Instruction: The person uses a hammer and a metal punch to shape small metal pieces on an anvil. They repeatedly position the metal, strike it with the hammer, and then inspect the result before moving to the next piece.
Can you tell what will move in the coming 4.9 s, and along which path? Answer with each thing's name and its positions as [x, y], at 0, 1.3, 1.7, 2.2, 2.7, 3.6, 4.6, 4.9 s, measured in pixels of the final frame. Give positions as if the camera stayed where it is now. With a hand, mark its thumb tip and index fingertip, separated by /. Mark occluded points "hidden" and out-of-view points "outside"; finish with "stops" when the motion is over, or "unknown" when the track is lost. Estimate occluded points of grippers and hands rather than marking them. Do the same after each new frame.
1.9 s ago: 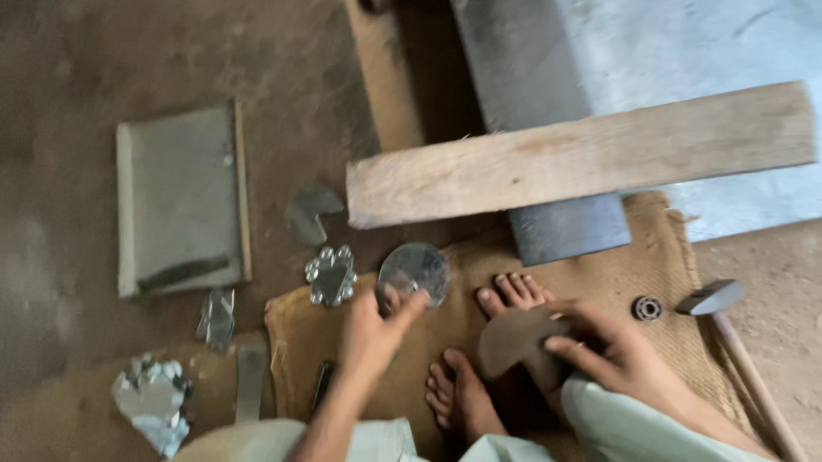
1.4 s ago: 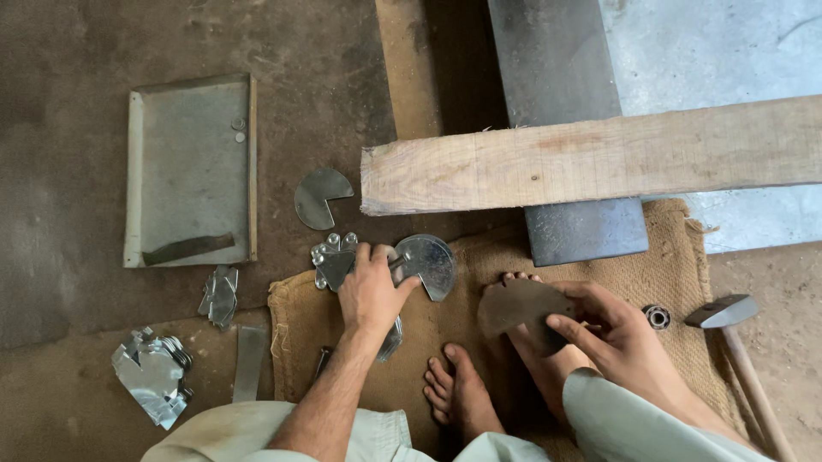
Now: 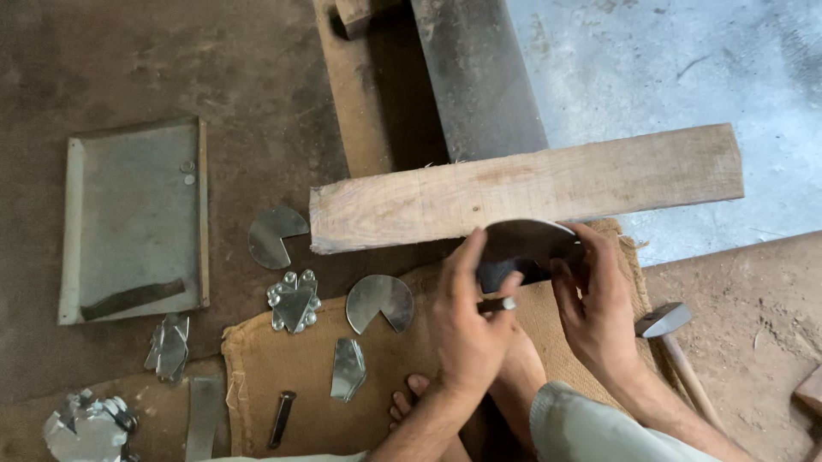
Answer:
brown notched metal disc template: [527, 246] [529, 259] [519, 219] [540, 232] [528, 221] stops
steel punch: [496, 304] [465, 245] [453, 208] [550, 171] [558, 182] [533, 147] [481, 175] [491, 183]
wooden-handled hammer: [676, 354] [676, 354] [676, 354] [676, 354] [669, 348] [576, 244] [558, 231] [569, 220]
left hand: [518, 274]/[477, 230] [522, 268]/[503, 225] [482, 215]/[467, 197] [558, 193]/[563, 167] [556, 200]/[566, 177] [536, 156]/[538, 148] [491, 194]/[494, 176] [493, 200]/[495, 176]
right hand: [557, 266]/[571, 221] [542, 291]/[563, 221] [553, 232]/[559, 216] [556, 241]/[589, 225] [672, 378]/[694, 368] [565, 267]/[566, 227] [560, 252]/[563, 217] [573, 242]/[567, 194]

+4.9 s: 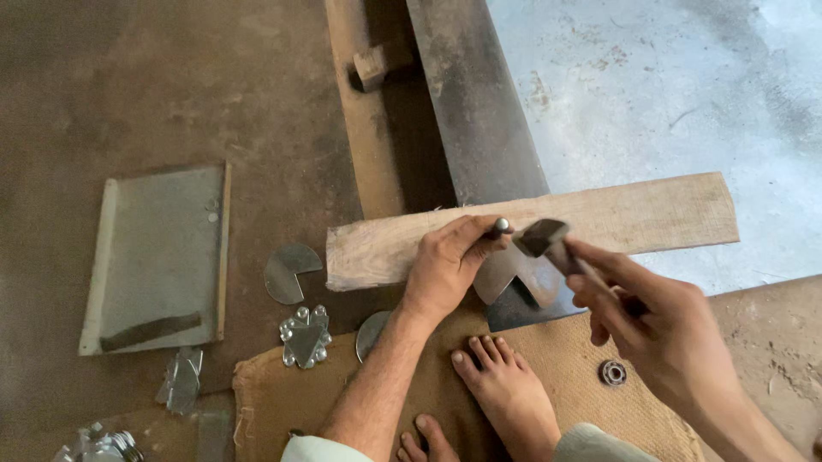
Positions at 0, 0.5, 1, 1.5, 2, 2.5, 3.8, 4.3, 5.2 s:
brown notched metal disc template: [514, 267] [514, 267] [514, 267] [514, 267] [514, 267] [517, 263] [417, 342] [465, 371] [486, 376]
steel punch: [497, 230] [464, 292] [428, 357] stops
wooden-handled hammer: [570, 264] [654, 367] hidden hidden hidden hidden [646, 376] stops
shiny notched metal disc: hidden hidden hidden hidden hidden hidden [388, 324] [399, 335] [453, 359]
left hand: [499, 242]/[501, 220] [470, 311]/[463, 296] [545, 276]/[538, 209] [523, 222]/[510, 162] [522, 246]/[498, 172] [508, 291]/[470, 259] [383, 341]/[374, 327] [392, 353]/[366, 316] [435, 366]/[444, 348]
right hand: [576, 284]/[569, 239] [659, 387]/[664, 347] [578, 298]/[599, 216] [560, 253]/[582, 165] [559, 257]/[599, 169] [563, 272]/[563, 253] [440, 357]/[443, 342] [492, 384]/[484, 353] [521, 377]/[508, 341]

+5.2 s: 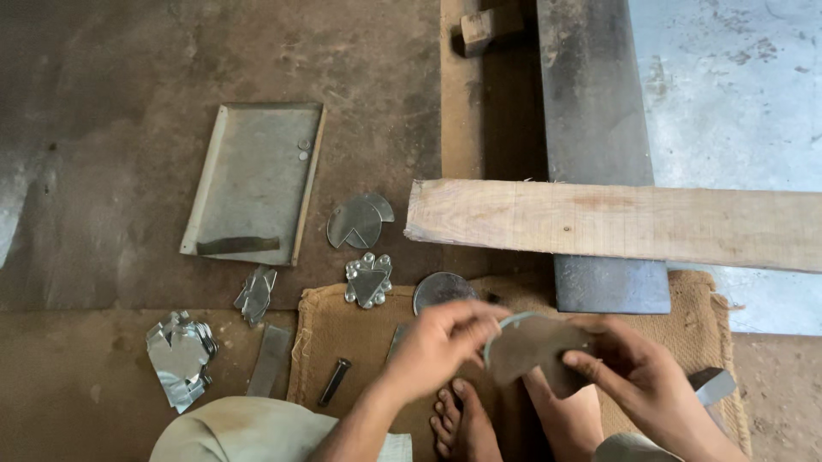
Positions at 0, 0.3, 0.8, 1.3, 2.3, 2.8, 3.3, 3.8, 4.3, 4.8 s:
brown notched metal disc template: [539, 346] [587, 330] [563, 343] [625, 278] [627, 319] [621, 327] [630, 336] [613, 338] [605, 293] [584, 296]
shiny notched metal disc: [506, 326] [554, 305] [540, 316] hidden hidden hidden hidden hidden hidden hidden
shiny notched metal disc: [443, 293] [452, 295] [473, 316] hidden hidden hidden hidden hidden hidden hidden
left hand: [489, 327]/[499, 313] [441, 312]/[433, 268] [447, 308]/[449, 297] [587, 275]/[587, 256] [625, 290]/[634, 267] [620, 295]/[628, 274] [618, 319]/[624, 279] [620, 347]/[622, 284] [569, 299]/[577, 254] [523, 296]/[520, 277]
right hand: [573, 358]/[565, 323] [621, 349]/[622, 324] [600, 352]/[592, 323] [661, 306]/[669, 276] [614, 346]/[602, 280] [606, 352]/[589, 292] [607, 360]/[599, 292] [595, 368]/[600, 290] [619, 333]/[649, 272] [633, 323]/[635, 289]

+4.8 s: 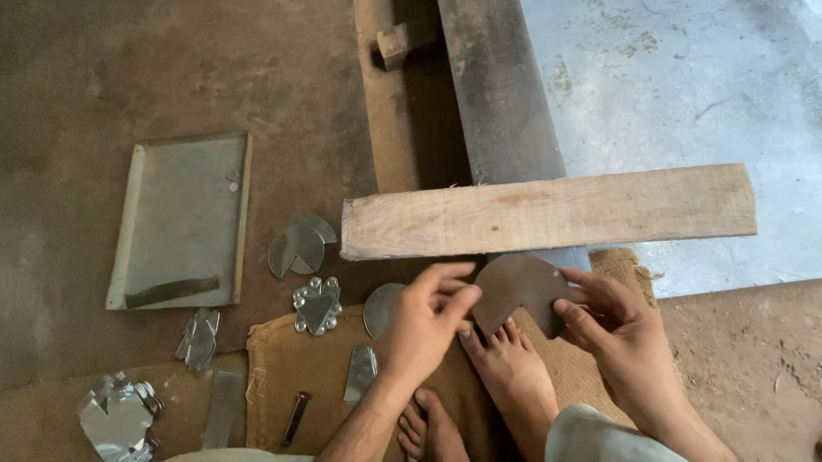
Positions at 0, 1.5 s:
brown notched metal disc template: [520, 289] [551, 261]
left hand: [467, 297]/[463, 279] [573, 228]/[580, 207]
right hand: [568, 307]/[567, 274] [669, 419]/[680, 405]

